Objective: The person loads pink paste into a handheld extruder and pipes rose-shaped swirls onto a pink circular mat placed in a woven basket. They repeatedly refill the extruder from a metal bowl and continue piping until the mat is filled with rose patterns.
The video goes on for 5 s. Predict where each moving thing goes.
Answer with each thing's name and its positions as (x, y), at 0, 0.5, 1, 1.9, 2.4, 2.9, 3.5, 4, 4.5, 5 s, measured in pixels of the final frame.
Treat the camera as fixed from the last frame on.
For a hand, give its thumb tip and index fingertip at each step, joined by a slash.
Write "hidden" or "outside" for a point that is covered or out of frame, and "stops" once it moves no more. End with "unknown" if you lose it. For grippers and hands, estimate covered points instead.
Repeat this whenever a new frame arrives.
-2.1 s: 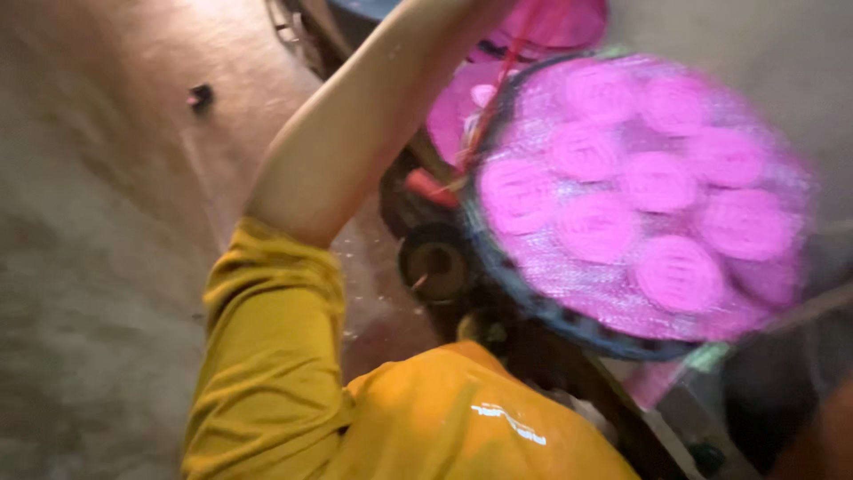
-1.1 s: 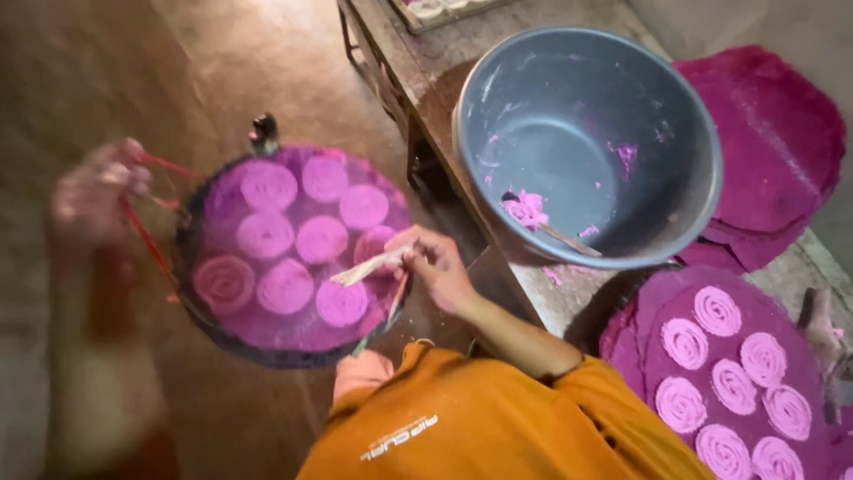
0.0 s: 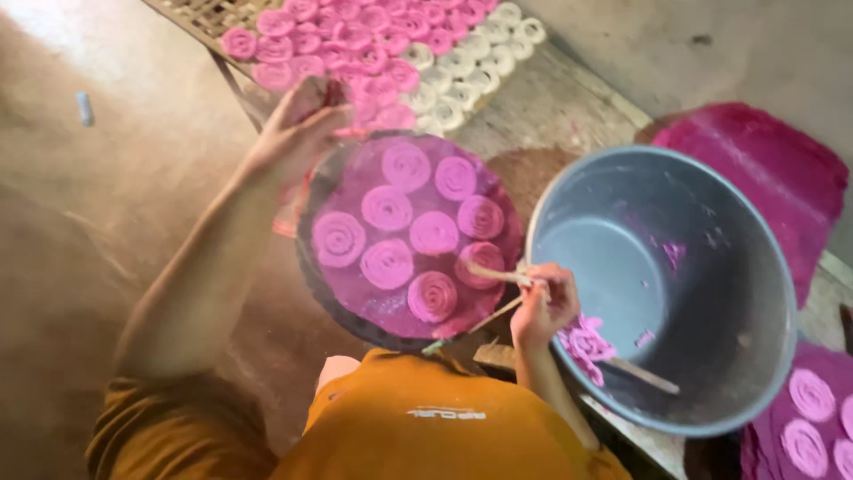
pink mesh mat with rose swirls: (413, 233) (360, 122) outside outside outside outside outside outside stops
dark woven basket with green string: (404, 247) (184, 36) outside outside outside outside outside outside outside outside
woven basket with red and white strings: (400, 256) (350, 150) (212, 26) outside hidden hidden hidden hidden hidden hidden
left hand: (347, 115)/(344, 99) outside outside outside outside outside outside outside outside outside
right hand: (538, 277)/(535, 277) (549, 134)/(549, 140) outside outside outside outside outside outside outside outside

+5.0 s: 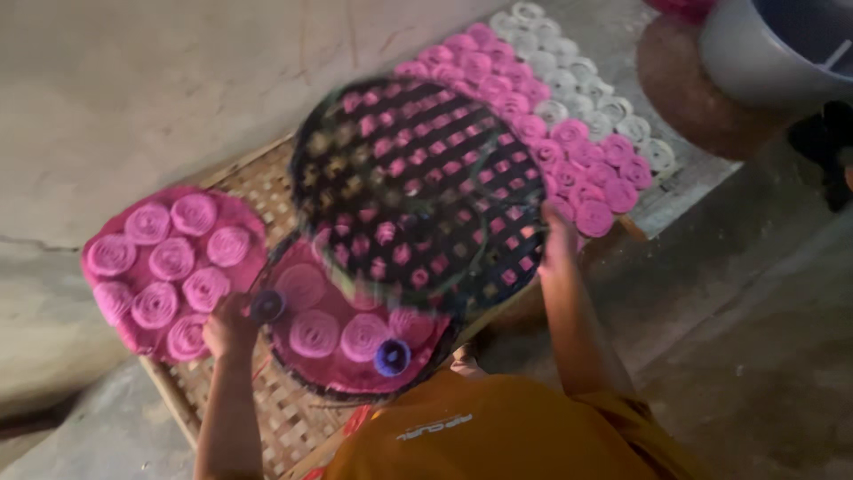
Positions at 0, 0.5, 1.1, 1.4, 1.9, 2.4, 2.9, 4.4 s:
dark woven basket with green string: (418, 193) (667, 87) (657, 75) stops
pink mesh mat with rose swirls: (349, 327) (349, 327) (349, 327) (349, 327) (349, 327) (349, 327) (349, 327) (369, 369)
small blue plastic cup: (267, 305) (267, 305) (267, 305) (267, 305) (267, 305) (337, 329) (617, 225) hidden
small blue plastic cup: (392, 357) (392, 357) (392, 357) (392, 357) (392, 357) (379, 348) (619, 222) hidden
small blue plastic cup: hidden (409, 256) (409, 256) (409, 256) (392, 366) (395, 345) (623, 218) hidden
left hand: (258, 304)/(250, 295) (258, 297)/(262, 277) (208, 432)/(198, 422) (262, 411)/(232, 409) (296, 358)/(241, 347) (345, 342)/(304, 299) (408, 313)/(373, 275) (288, 388)/(279, 386)
right hand: (546, 195)/(535, 206) (687, 153)/(679, 143) (662, 73)/(690, 77) (415, 247)/(407, 215) (400, 380)/(361, 370) (384, 366)/(363, 330) (588, 229)/(625, 199) (415, 295)/(415, 294)

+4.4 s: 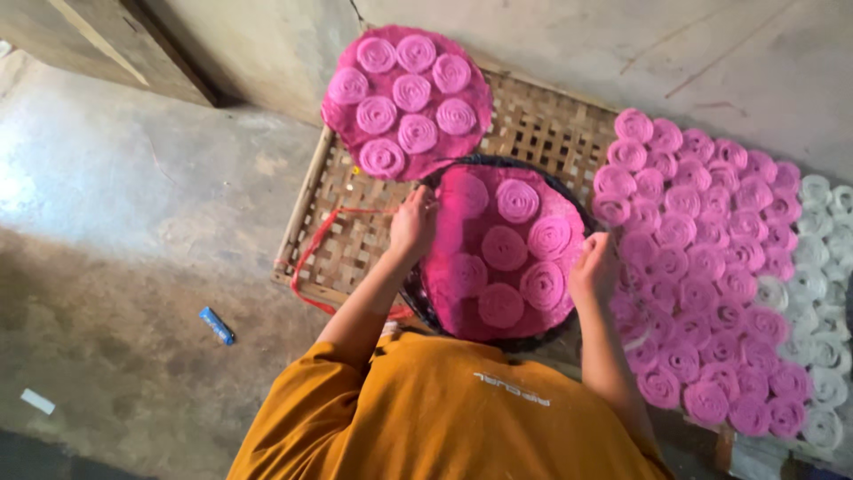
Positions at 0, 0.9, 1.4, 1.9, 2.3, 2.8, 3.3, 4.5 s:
pink mesh mat with rose swirls: (504, 251) (400, 72) stops
dark woven basket with blue rim: (500, 256) (480, 205) (542, 195) outside stops
small blue plastic cup: hidden hidden (405, 155) (405, 155) (405, 155) (420, 185) (599, 296) hidden
small purple-blue plastic cup: hidden hidden hidden (532, 182) (541, 214) (475, 293) (555, 291) (784, 430)
small whitish plastic cup: hidden hidden hidden (470, 260) (470, 260) (517, 276) (564, 291) hidden
left hand: (436, 206)/(432, 199) (380, 199)/(376, 187) (420, 196)/(426, 179) (439, 205)/(439, 183) (416, 231)/(406, 189) (425, 199)/(401, 160) (541, 291)/(569, 239) (348, 203)/(336, 178)
right hand: (585, 238)/(587, 238) (565, 213)/(594, 195) (657, 263)/(666, 254) outside (534, 222)/(555, 183) (473, 313)/(467, 278) (536, 302)/(568, 263) (614, 296)/(625, 274)

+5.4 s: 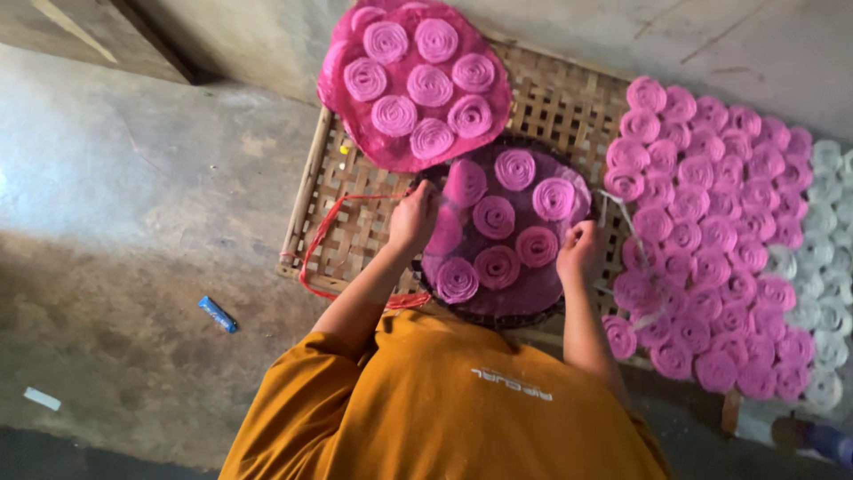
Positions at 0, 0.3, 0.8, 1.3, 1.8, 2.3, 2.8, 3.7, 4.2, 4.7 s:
pink mesh mat with rose swirls: (504, 229) (496, 201) (400, 52) (400, 52) (400, 52) hidden hidden hidden hidden hidden
woven basket with red and white strings: (501, 233) (501, 233) (501, 233) (474, 203) (509, 170) outside outside outside outside outside
left hand: (436, 199)/(433, 195) (428, 157)/(430, 153) (340, 132)/(335, 114) (386, 199)/(384, 178) (375, 183)/(380, 169) (771, 329)/(775, 301) outside outside outside outside
right hand: (568, 230)/(577, 231) (581, 183)/(585, 187) (543, 171)/(561, 159) (543, 223)/(562, 227) (593, 264)/(628, 239) outside outside outside outside outside

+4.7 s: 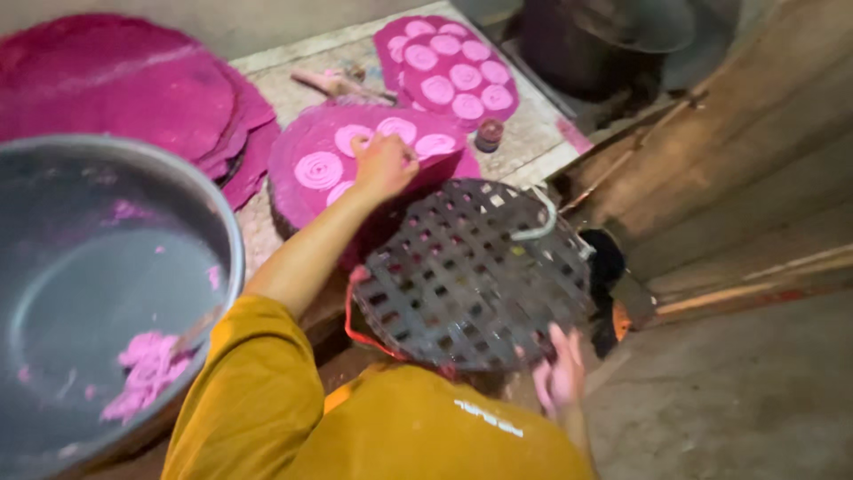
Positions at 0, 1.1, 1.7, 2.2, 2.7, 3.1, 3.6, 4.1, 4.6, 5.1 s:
woven basket with red and white strings: (473, 273) (405, 385) outside stops
small purple-blue plastic cup: (312, 470) (312, 470) (312, 470) outside outside outside (340, 413) (351, 296) (428, 375) outside
small whitish plastic cup: hidden hidden hidden hidden hidden outside outside (286, 453) stops
pink mesh mat with pale rose swirls: (380, 157) outside stops
left hand: (415, 165)/(413, 166) outside outside outside outside outside outside outside outside outside
right hand: (560, 332)/(561, 312) (484, 303)/(477, 296) unknown

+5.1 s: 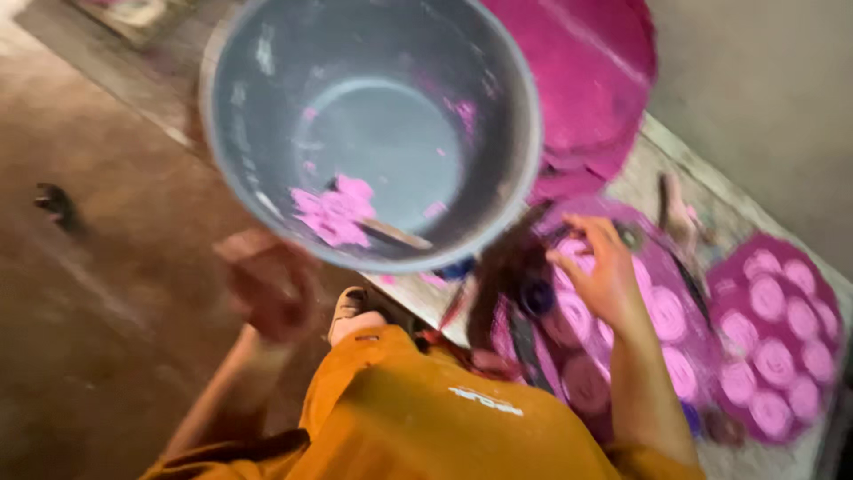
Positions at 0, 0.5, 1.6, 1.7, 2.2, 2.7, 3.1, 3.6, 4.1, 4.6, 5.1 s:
dark woven basket with green string: hidden outside (331, 8) (337, 12) (287, 24) (144, 59) stops
dark woven basket with blue rim: hidden (200, 3) (343, 51) (361, 57) (370, 23) (423, 163) (518, 275) (543, 264) stops
magenta mesh mat with pale rose swirls: (776, 353) (776, 353) (776, 353) (776, 353) (776, 353) (776, 353) (776, 353) (776, 353) (776, 353) (768, 287) (758, 294)
left hand: (323, 275)/(332, 259) (243, 31)/(194, 33) unknown
right hand: (550, 260)/(566, 223) (552, 262)/(566, 242) (540, 126)/(560, 107) (535, 115)/(547, 108) (523, 86)/(536, 70) (650, 282)/(691, 250) (645, 334)/(661, 321) (664, 348)/(688, 338) (803, 373)/(811, 386) (828, 347)/(825, 353) (848, 315)/(847, 318)

